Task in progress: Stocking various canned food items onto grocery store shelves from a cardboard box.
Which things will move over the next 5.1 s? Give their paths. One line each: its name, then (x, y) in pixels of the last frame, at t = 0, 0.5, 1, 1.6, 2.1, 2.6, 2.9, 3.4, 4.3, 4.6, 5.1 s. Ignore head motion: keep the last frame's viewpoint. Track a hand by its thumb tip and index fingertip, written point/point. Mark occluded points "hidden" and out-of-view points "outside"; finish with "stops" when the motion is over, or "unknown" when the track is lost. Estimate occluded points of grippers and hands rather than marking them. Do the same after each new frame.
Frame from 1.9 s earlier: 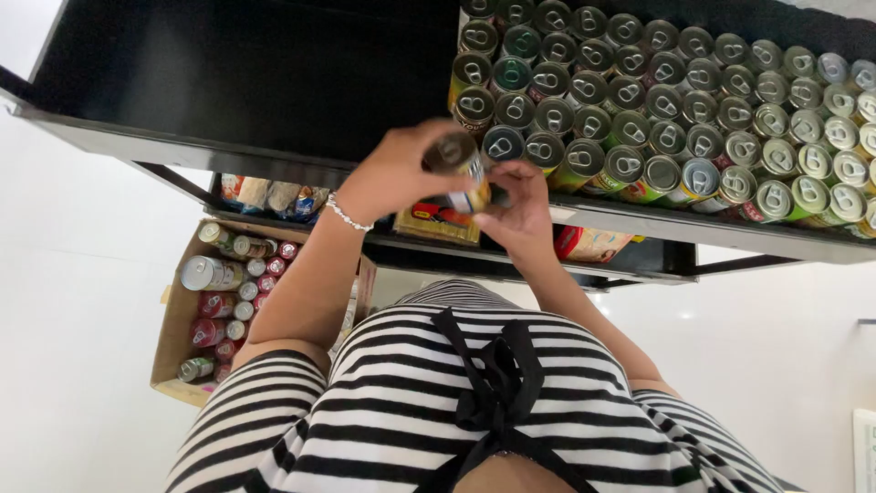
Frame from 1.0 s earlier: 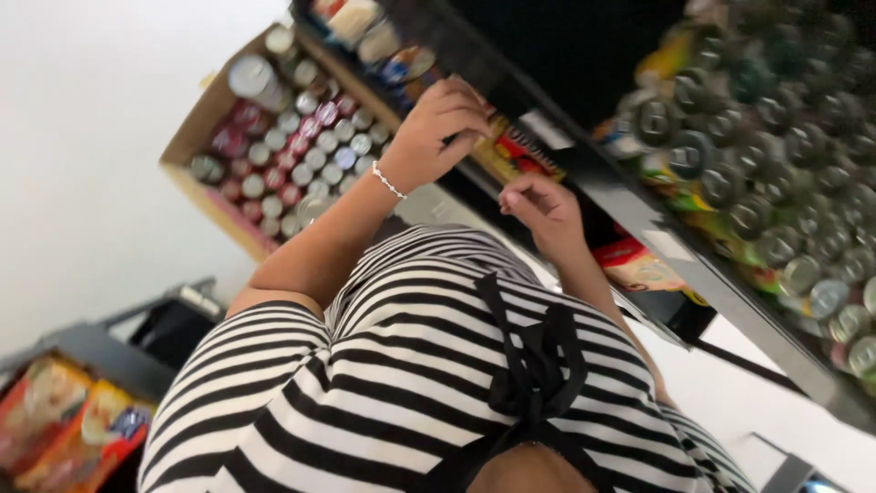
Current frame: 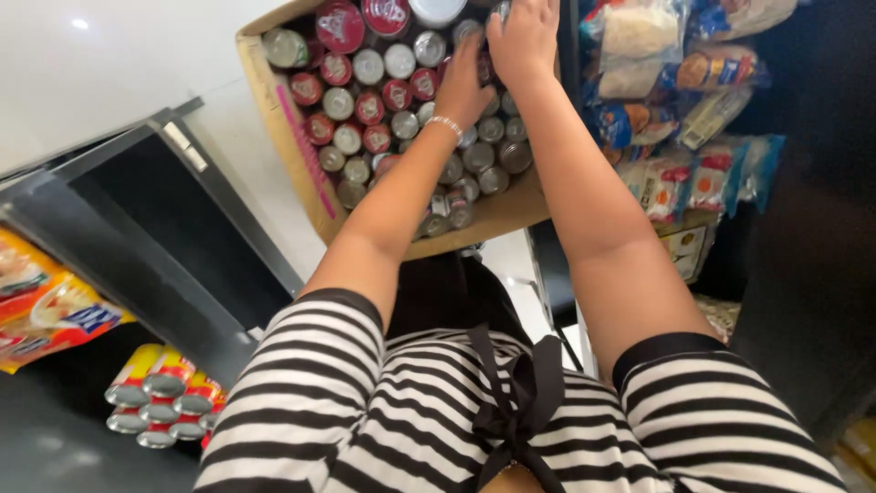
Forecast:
white label pull-tab can: (286, 48) (286, 48) (369, 55) (381, 67) (397, 103) (683, 280) (838, 472) outside (827, 290) (858, 279) (869, 215)
green and orange label can: hidden hidden hidden (324, 24) (369, 76) (748, 252) outside outside outside outside outside
yellow and green label can: hidden hidden hidden (488, 70) (481, 113) (699, 249) (709, 405) (698, 453) (710, 444) stops
left hand: (491, 86)/(485, 34) (520, 70)/(497, 14) (387, 63)/(359, 46) (388, 55)/(361, 40) (407, 114)/(381, 86) (639, 273)/(689, 225) (768, 417)/(858, 416) (860, 359)/outside (777, 274)/(856, 281) (816, 267)/outside (815, 228)/outside
right hand: (494, 16)/outside (505, 16)/outside (546, 45)/outside (486, 92)/(505, 51) (480, 134)/(488, 86) (646, 243)/(715, 201) (659, 377)/(725, 366) (662, 424)/(710, 428) (665, 404)/(719, 407) stops

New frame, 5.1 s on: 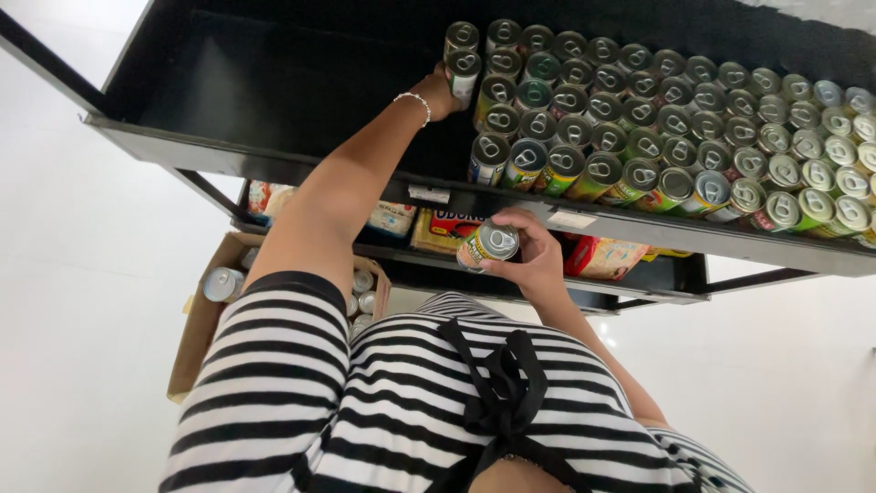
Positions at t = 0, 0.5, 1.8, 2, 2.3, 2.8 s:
green and orange label can: (460, 40) (480, 37) hidden hidden hidden hidden
yellow and green label can: (490, 245) (504, 230) (440, 91) (420, 119) hidden hidden
left hand: (467, 107)/(441, 65) (468, 121)/(470, 95) (433, 133)/(419, 105) (327, 210)/(323, 195) (240, 385)/(238, 377) (313, 405)/(307, 405)
right hand: (483, 265)/(495, 222) (499, 251)/(516, 206) (431, 233)/(427, 217) (420, 262)/(414, 255) (394, 333)/(391, 329) (360, 362)/(359, 359)

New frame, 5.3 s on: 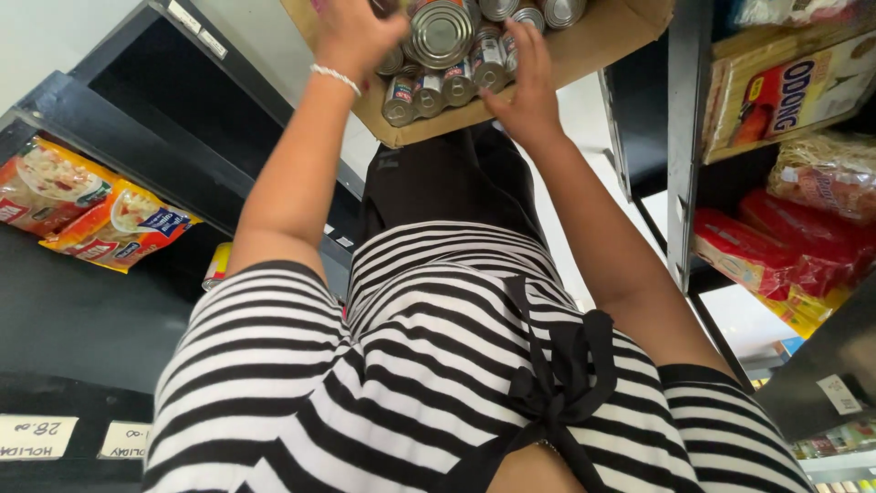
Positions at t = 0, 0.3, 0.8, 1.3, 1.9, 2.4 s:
bright green can with yellow band: hidden (494, 78) (541, 103) (651, 181) outside outside
left hand: (401, 12)/outside (451, 48)/(437, 11) (532, 90)/(547, 37) (626, 218)/(725, 164) outside outside
right hand: (483, 90)/(505, 25) (482, 108)/(497, 53) (509, 124)/(553, 75) (612, 182)/(691, 169) outside outside

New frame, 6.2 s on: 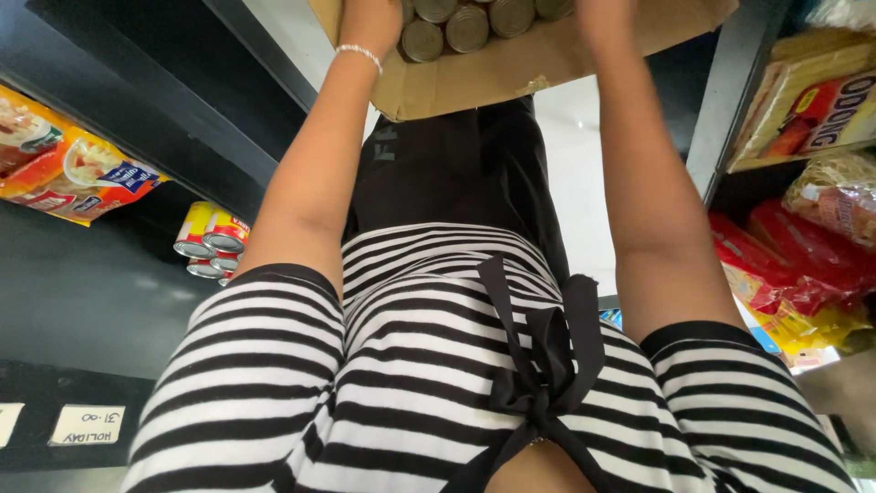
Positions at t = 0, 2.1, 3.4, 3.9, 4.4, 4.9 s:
blue and yellow tuna multipack: hidden hidden (730, 42) (820, 100) outside outside

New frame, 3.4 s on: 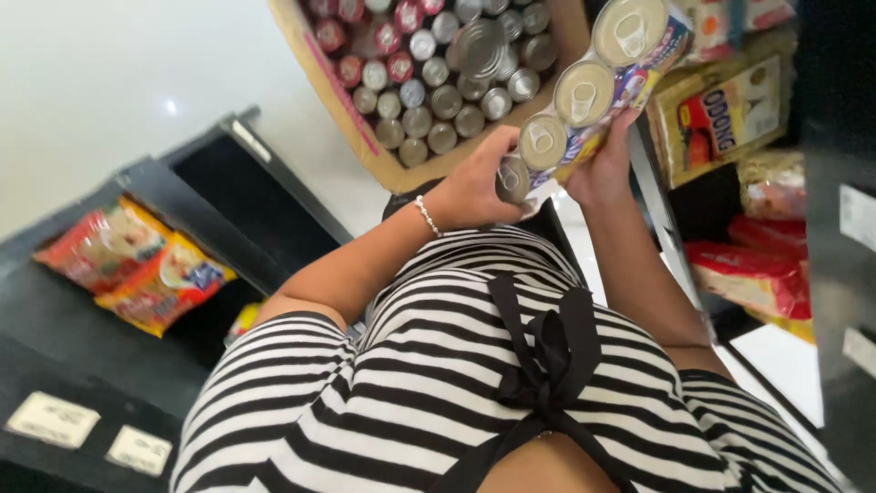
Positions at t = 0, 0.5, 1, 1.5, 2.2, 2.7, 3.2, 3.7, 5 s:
blue and yellow tuna multipack: (591, 104) (665, 106) outside outside outside stops
left hand: (527, 212)/(530, 142) (591, 200)/(637, 123) (866, 73)/outside outside (740, 144)/(832, 69) (441, 189)/(435, 174) (390, 142)/(381, 114) (396, 119)/(382, 123) outside
right hand: (641, 119)/(583, 91) (699, 154)/(680, 126) (785, 209)/(791, 196) (777, 181)/(841, 143) (736, 183)/(748, 167) (520, 182)/(518, 154) (504, 185)/(502, 171) (495, 179)/(493, 169) (685, 262)/(682, 251)

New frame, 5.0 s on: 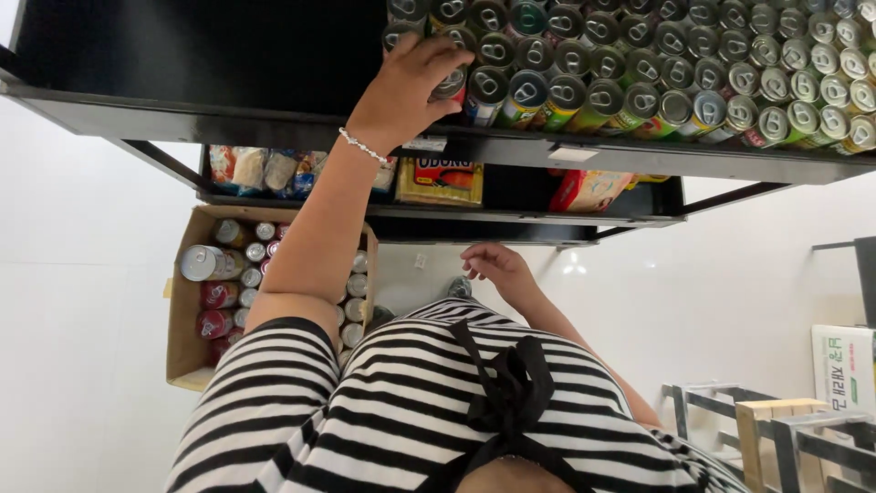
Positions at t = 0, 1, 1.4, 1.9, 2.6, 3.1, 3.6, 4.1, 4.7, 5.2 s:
red label can: (446, 86) (413, 114) stops
pair of red Young's Town cans: hidden hidden hidden hidden hidden hidden (307, 280) (351, 197) (322, 53) (346, 46)
left hand: (456, 104)/(466, 57) (369, 184)/(364, 144) (320, 362)/(313, 355) unknown
right hand: (475, 262)/(465, 258) (396, 270)/(388, 271) (363, 308)/(357, 308) (372, 340)/(365, 328) (360, 337)/(358, 333) (352, 334)/(351, 334) (319, 250)/(302, 264) (394, 166)/(348, 173) (389, 175)/(378, 159) (390, 185)/(381, 156)

